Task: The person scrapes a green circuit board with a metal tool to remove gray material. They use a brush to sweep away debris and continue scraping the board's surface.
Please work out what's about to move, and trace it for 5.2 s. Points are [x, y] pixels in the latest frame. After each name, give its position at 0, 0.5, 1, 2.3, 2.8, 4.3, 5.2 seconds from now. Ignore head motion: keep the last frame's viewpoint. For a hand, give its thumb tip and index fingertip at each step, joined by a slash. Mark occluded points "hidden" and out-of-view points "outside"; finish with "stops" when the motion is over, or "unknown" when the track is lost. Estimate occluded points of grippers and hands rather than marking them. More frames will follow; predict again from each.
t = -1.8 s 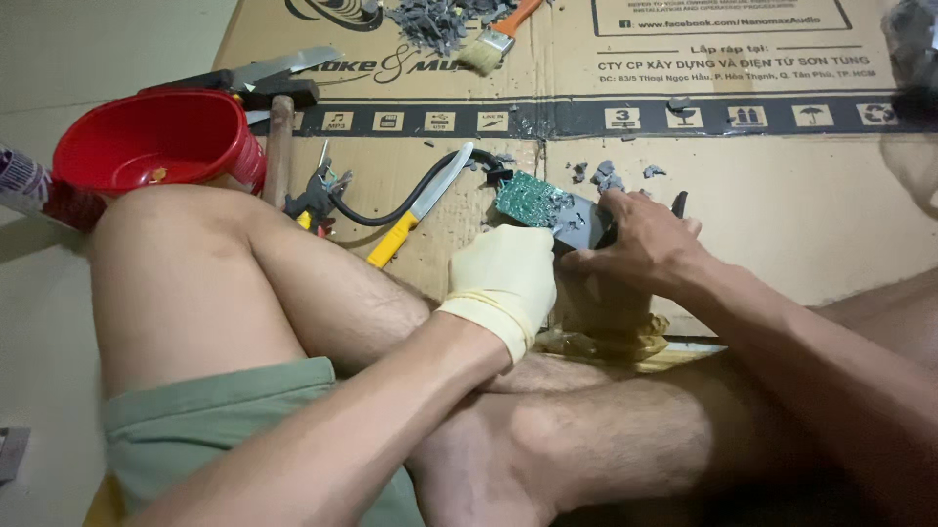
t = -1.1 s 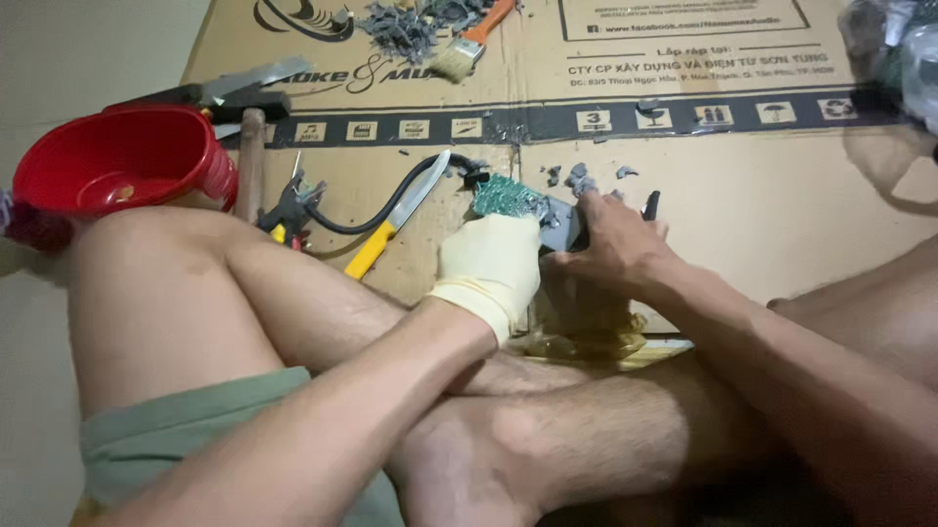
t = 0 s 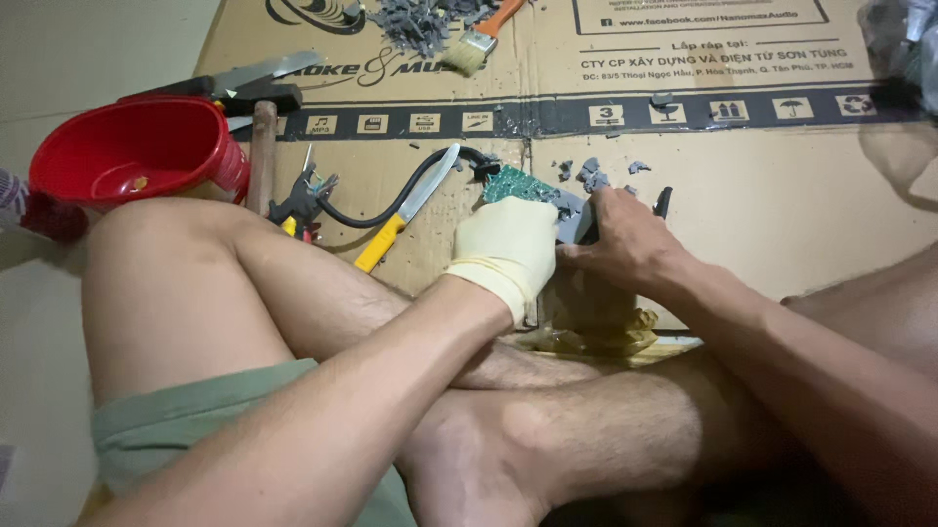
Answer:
green circuit board with gray potting and black cables: [542, 196] [545, 194] [544, 194] [541, 207] [535, 200] [543, 195] [541, 232]
left hand: [544, 226]/[548, 243] [567, 222]/[566, 225] [547, 221]/[553, 223] [530, 229]/[518, 245] [530, 228]/[521, 246] [540, 237]/[543, 250] [497, 254]/[487, 228]
right hand: [560, 251]/[592, 216] [564, 254]/[595, 214] [559, 215]/[592, 209] [621, 156]/[650, 166] [570, 195]/[579, 198] [550, 252]/[588, 214] [540, 267]/[572, 226]

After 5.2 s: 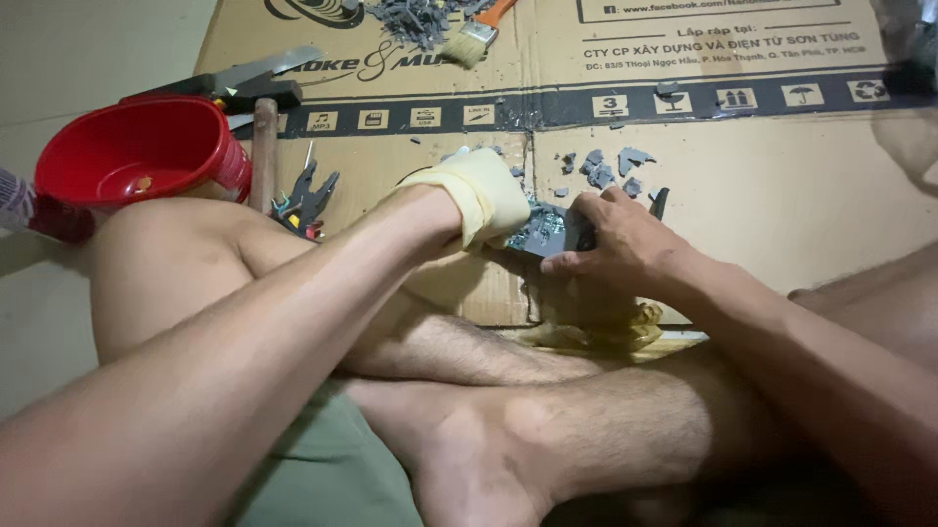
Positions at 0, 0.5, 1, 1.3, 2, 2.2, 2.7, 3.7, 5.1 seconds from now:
green circuit board with gray potting and black cables: [542, 227] [562, 228] [540, 231] [527, 220] [513, 222] stops
left hand: [498, 250]/[488, 224] [535, 218]/[526, 219] [511, 227]/[503, 225] [508, 225]/[516, 237] [496, 258]/[511, 264] [501, 255]/[506, 264] [509, 246]/[518, 256] [512, 256]/[523, 262] [497, 251]/[511, 247]
right hand: [542, 262]/[574, 220] [544, 259]/[576, 219] [524, 267]/[557, 227] [556, 216]/[566, 216] [535, 263]/[573, 226] [537, 270]/[572, 228] [537, 272]/[569, 223] [543, 268]/[573, 220] [534, 265]/[568, 229]

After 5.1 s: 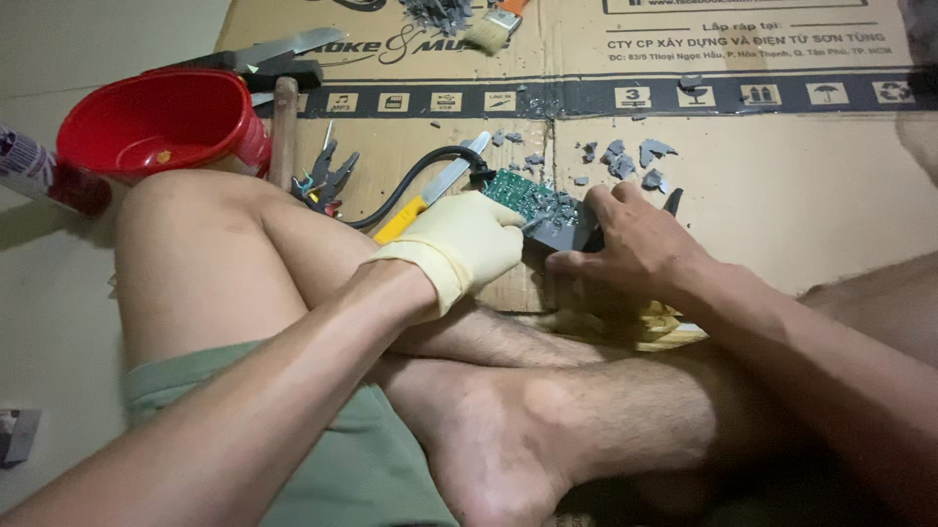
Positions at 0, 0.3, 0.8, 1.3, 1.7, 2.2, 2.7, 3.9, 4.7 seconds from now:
left hand: [519, 234]/[531, 232] [519, 238]/[531, 232] [520, 222]/[531, 221] [509, 229]/[514, 232] [525, 228]/[527, 226] [526, 224]/[526, 233] [524, 223]/[539, 218] [523, 215]/[514, 219] [520, 216]/[525, 224]
right hand: [554, 252]/[589, 218] [552, 256]/[590, 214] [550, 254]/[588, 217] [548, 251]/[585, 219] [551, 251]/[585, 218] [552, 254]/[584, 214] [552, 255]/[585, 214] [552, 255]/[587, 212] [559, 241]/[595, 196]

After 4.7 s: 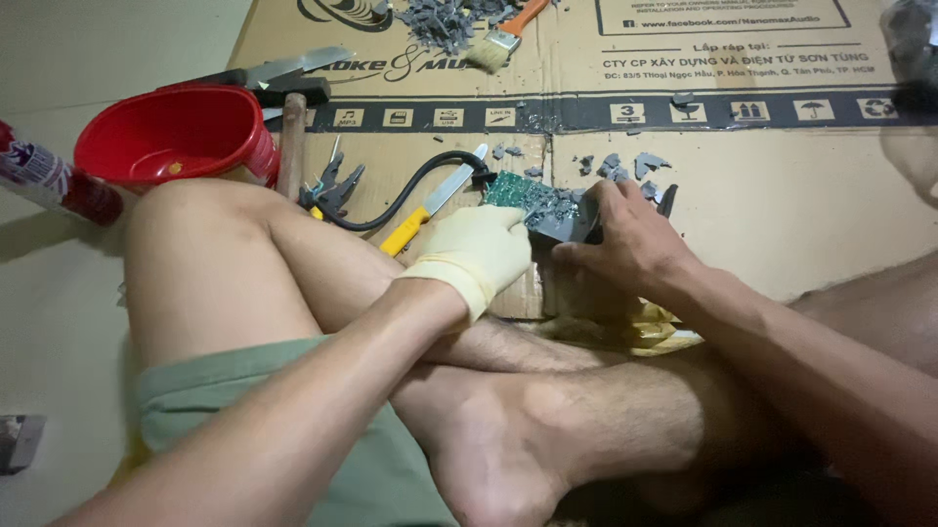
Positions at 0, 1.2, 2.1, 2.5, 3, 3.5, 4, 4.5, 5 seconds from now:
green circuit board with gray potting and black cables: [542, 203] [538, 207] [564, 185] [561, 190] [571, 174] [573, 181] [560, 178] [567, 176] [568, 170]
screwdriver with amber handle: hidden [534, 234] [520, 237] [506, 234] [486, 256] stops
knife with yellow handle: [432, 202] [432, 202] [432, 202] [432, 202] [457, 211] [478, 198] [448, 206] stops
left hand: [518, 224]/[523, 232] [521, 244]/[534, 244] [519, 241]/[520, 254] [516, 233]/[510, 252] [435, 220]/[427, 220] [458, 183]/[450, 194] [503, 99]/[498, 87] [505, 100]/[503, 82] [521, 85]/[504, 89]
right hand: [556, 249]/[591, 206] [560, 239]/[587, 212] [545, 215]/[604, 227] [557, 221]/[602, 208] [574, 189]/[604, 186] [583, 191]/[590, 198] [584, 203]/[580, 206] [593, 188]/[589, 197] [590, 184]/[587, 199]

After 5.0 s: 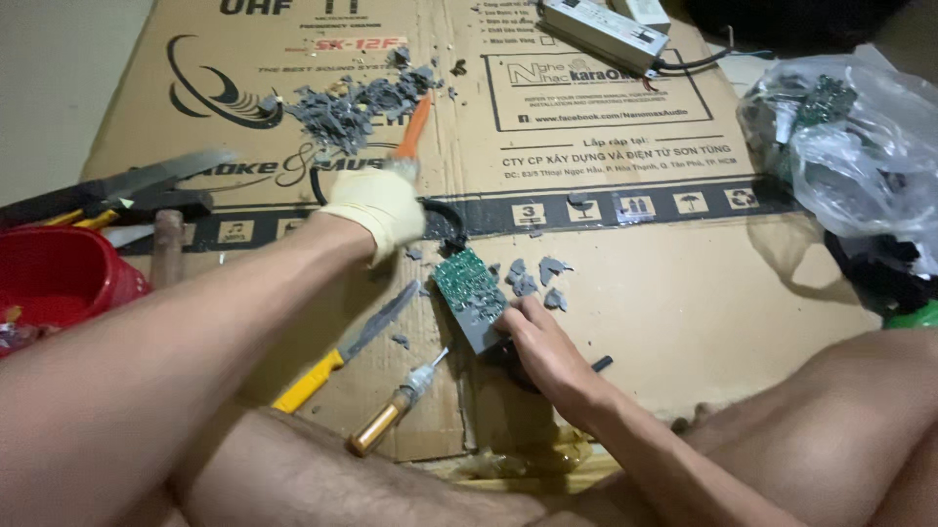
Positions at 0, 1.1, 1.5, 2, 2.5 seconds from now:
green circuit board with gray potting and black cables: [473, 299] [476, 298] [476, 300] [512, 256] [569, 267]
paintbrush with orange handle: [407, 146] [341, 177] [336, 165] [367, 131] [413, 278]
left hand: [419, 208]/[405, 204] [331, 167]/[343, 163] [302, 171]/[321, 179] [352, 157]/[364, 160] [402, 287]/[401, 284]
right hand: [494, 323]/[496, 320] [506, 323]/[506, 331] [510, 321]/[500, 329] [521, 300]/[526, 296] [585, 301]/[585, 306]

